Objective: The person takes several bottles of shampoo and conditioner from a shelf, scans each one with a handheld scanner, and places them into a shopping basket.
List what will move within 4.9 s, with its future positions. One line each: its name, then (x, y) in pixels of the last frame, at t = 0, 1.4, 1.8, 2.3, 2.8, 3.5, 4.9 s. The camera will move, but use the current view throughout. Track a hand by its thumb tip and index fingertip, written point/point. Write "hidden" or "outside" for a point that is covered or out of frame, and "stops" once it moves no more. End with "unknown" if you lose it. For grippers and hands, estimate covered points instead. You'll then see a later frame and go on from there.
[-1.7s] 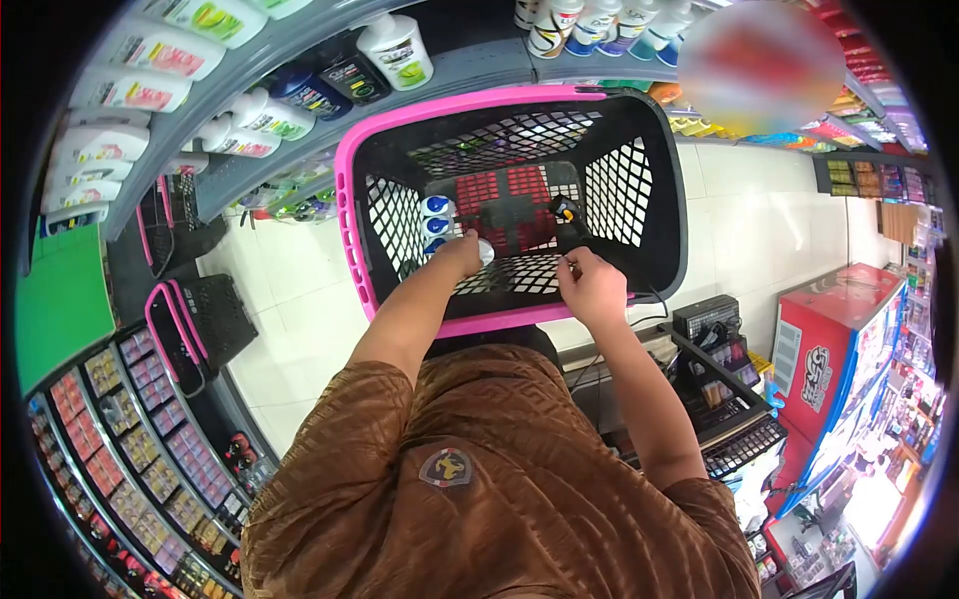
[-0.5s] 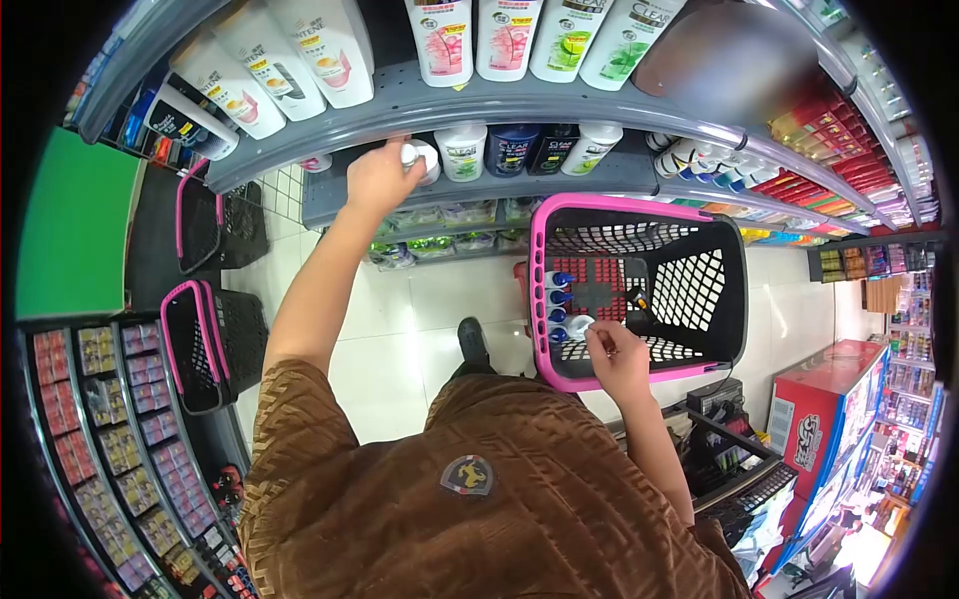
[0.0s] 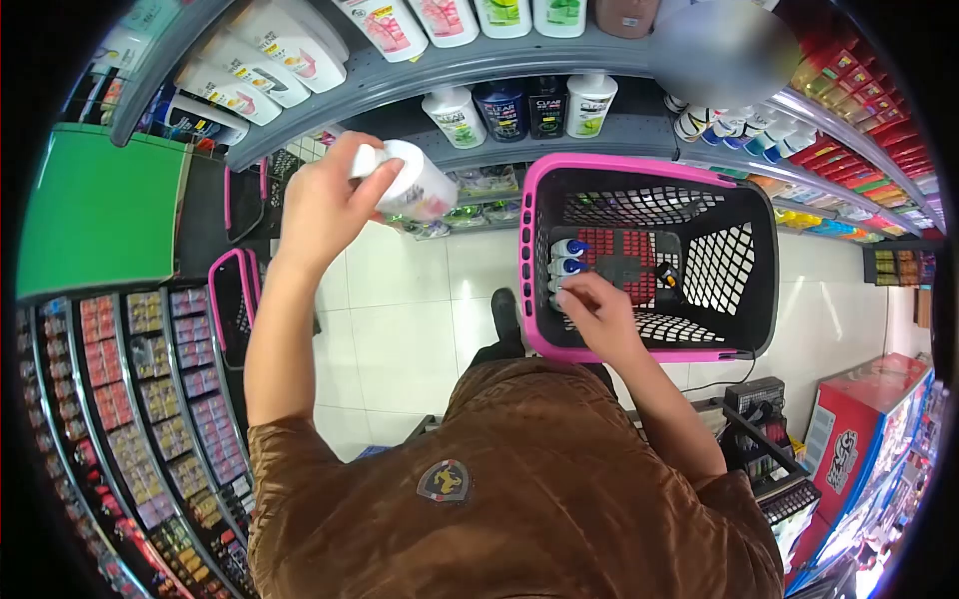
white CLEAR pump bottle with pink label: (411, 183) (686, 311) (715, 309) (708, 316) (690, 323) (691, 301) (622, 299)
left hand: (398, 168)/(381, 154) (719, 210)/(697, 235) (763, 185)/(741, 240) (758, 221)/(730, 254) (731, 223)/(700, 254) (695, 362)/(692, 285) (450, 275)/(449, 257)
right hand: (566, 297)/(566, 288) (741, 353)/(691, 339) (759, 363)/(709, 334) (739, 370)/(700, 333) (725, 379)/(688, 344) (744, 299)/(726, 282) (631, 309)/(627, 291)

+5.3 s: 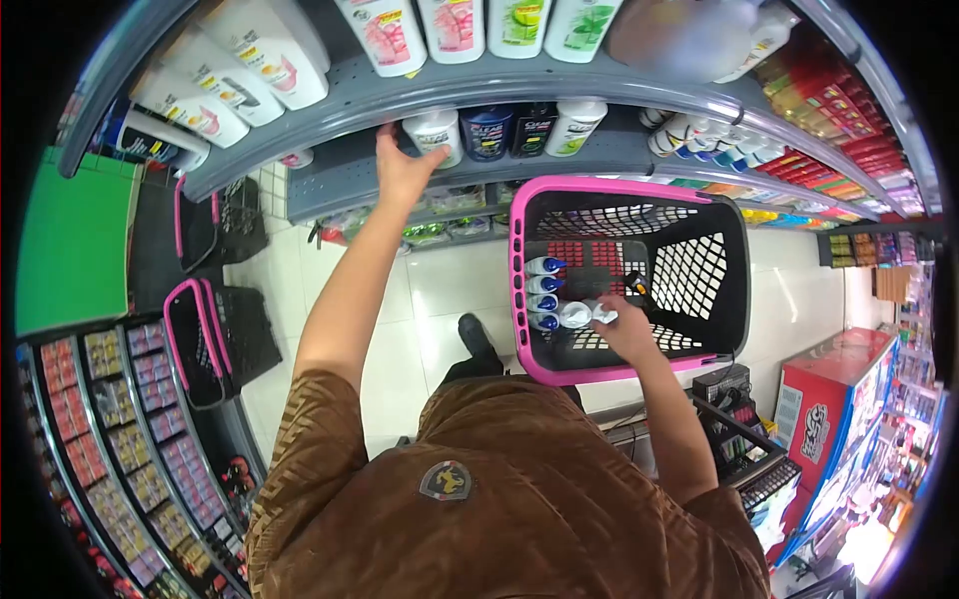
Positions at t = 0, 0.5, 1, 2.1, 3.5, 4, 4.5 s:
white CLEAR pump bottle with green leaf label: (435, 136) (436, 162) (592, 310) (685, 289) (638, 312) stops
black shopping basket with pink rim: (623, 279) (623, 279) (623, 279) (623, 279) (621, 278) (629, 277) (648, 283)
left hand: (445, 148)/(393, 118) (454, 179)/(427, 138) (642, 283)/(599, 245) (690, 343)/(694, 279) (528, 299)/(514, 255) stops
right hand: (595, 325)/(601, 302) (597, 351)/(603, 336) (623, 371)/(608, 305) (735, 296)/(721, 274) (665, 313)/(674, 308) (736, 360)/(742, 356) (762, 253)/(766, 249)

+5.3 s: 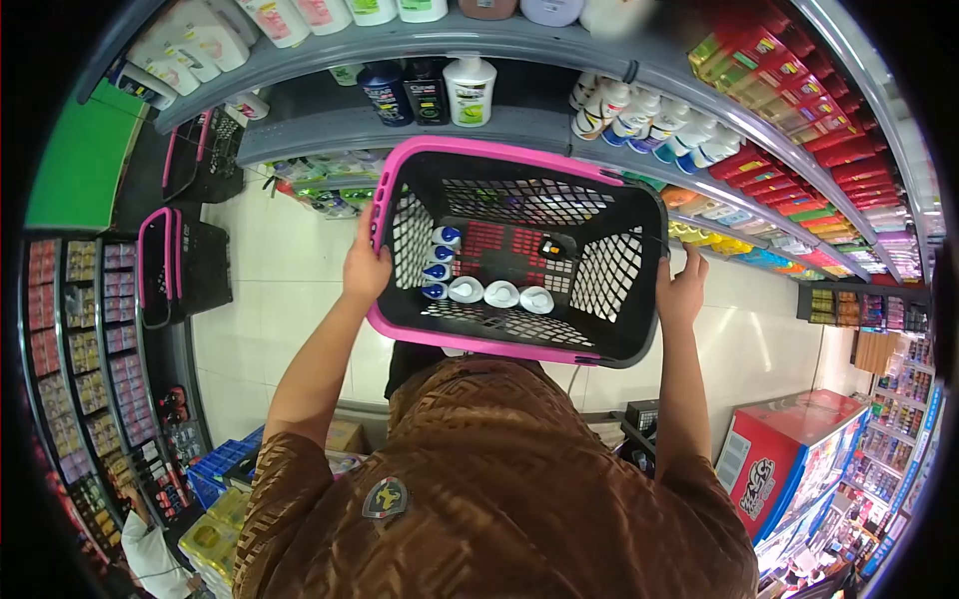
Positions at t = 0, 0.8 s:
black shopping basket with pink rim: (514, 255) (468, 233)
left hand: (382, 250)/(367, 203) (395, 95)/(363, 60)
right hand: (664, 260)/(684, 245) (441, 307)/(446, 288)

